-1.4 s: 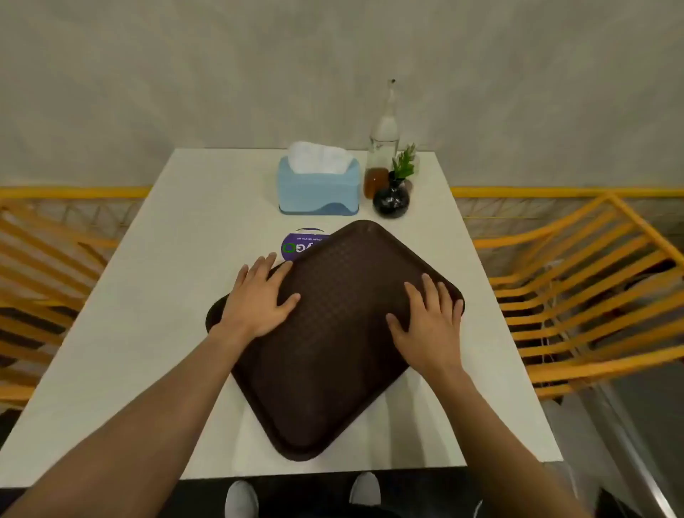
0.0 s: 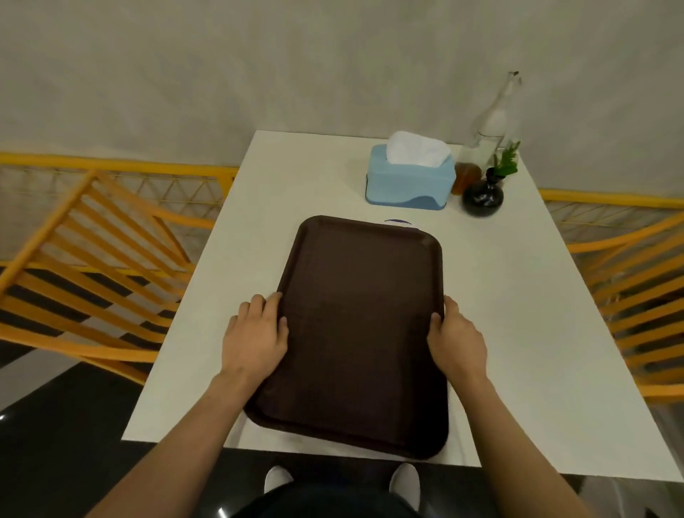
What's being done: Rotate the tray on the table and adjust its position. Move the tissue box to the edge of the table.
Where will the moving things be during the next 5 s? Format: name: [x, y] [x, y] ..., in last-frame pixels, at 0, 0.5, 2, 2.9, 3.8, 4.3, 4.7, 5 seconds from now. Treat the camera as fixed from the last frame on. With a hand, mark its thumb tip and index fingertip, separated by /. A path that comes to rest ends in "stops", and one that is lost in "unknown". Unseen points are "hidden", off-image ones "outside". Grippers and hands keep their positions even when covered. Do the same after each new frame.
dark brown plastic tray: [359, 326] [340, 321] [298, 294] [295, 296] [283, 260] stops
light blue tissue box: [410, 175] [410, 175] [410, 175] [410, 175] [410, 175] [411, 174] [398, 169] [360, 151]
left hand: [284, 316]/[275, 295] [250, 308]/[246, 285] [212, 293]/[203, 262] [212, 281]/[199, 255] [401, 185]/[362, 154] [402, 188]/[378, 163] [386, 181]/[366, 157] [345, 162]/[326, 136]
right hand: [436, 313]/[442, 300] [408, 309]/[417, 287] [334, 299]/[367, 274] [346, 285]/[383, 265] [431, 189]/[464, 170] [431, 197]/[447, 179] [420, 191]/[432, 177] [383, 173]/[397, 160]

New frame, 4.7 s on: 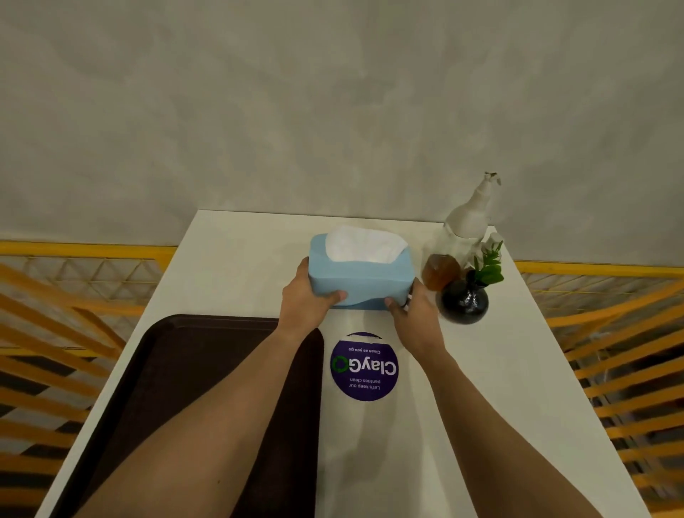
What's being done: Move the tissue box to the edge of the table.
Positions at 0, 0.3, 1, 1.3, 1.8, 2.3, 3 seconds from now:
light blue tissue box: [361, 270] [313, 254] [215, 224] [219, 231] [223, 226] [229, 213] [234, 211]
left hand: [345, 292]/[321, 259] [291, 274]/[268, 239] [185, 241]/[164, 208] [192, 246]/[174, 217] [204, 247]/[181, 211] [206, 237]/[187, 212] [206, 238]/[177, 208]
right hand: [388, 298]/[403, 278] [341, 282]/[359, 262] [239, 247]/[261, 231] [241, 250]/[261, 237] [231, 245]/[257, 217] [237, 233]/[265, 209] [247, 235]/[271, 212]

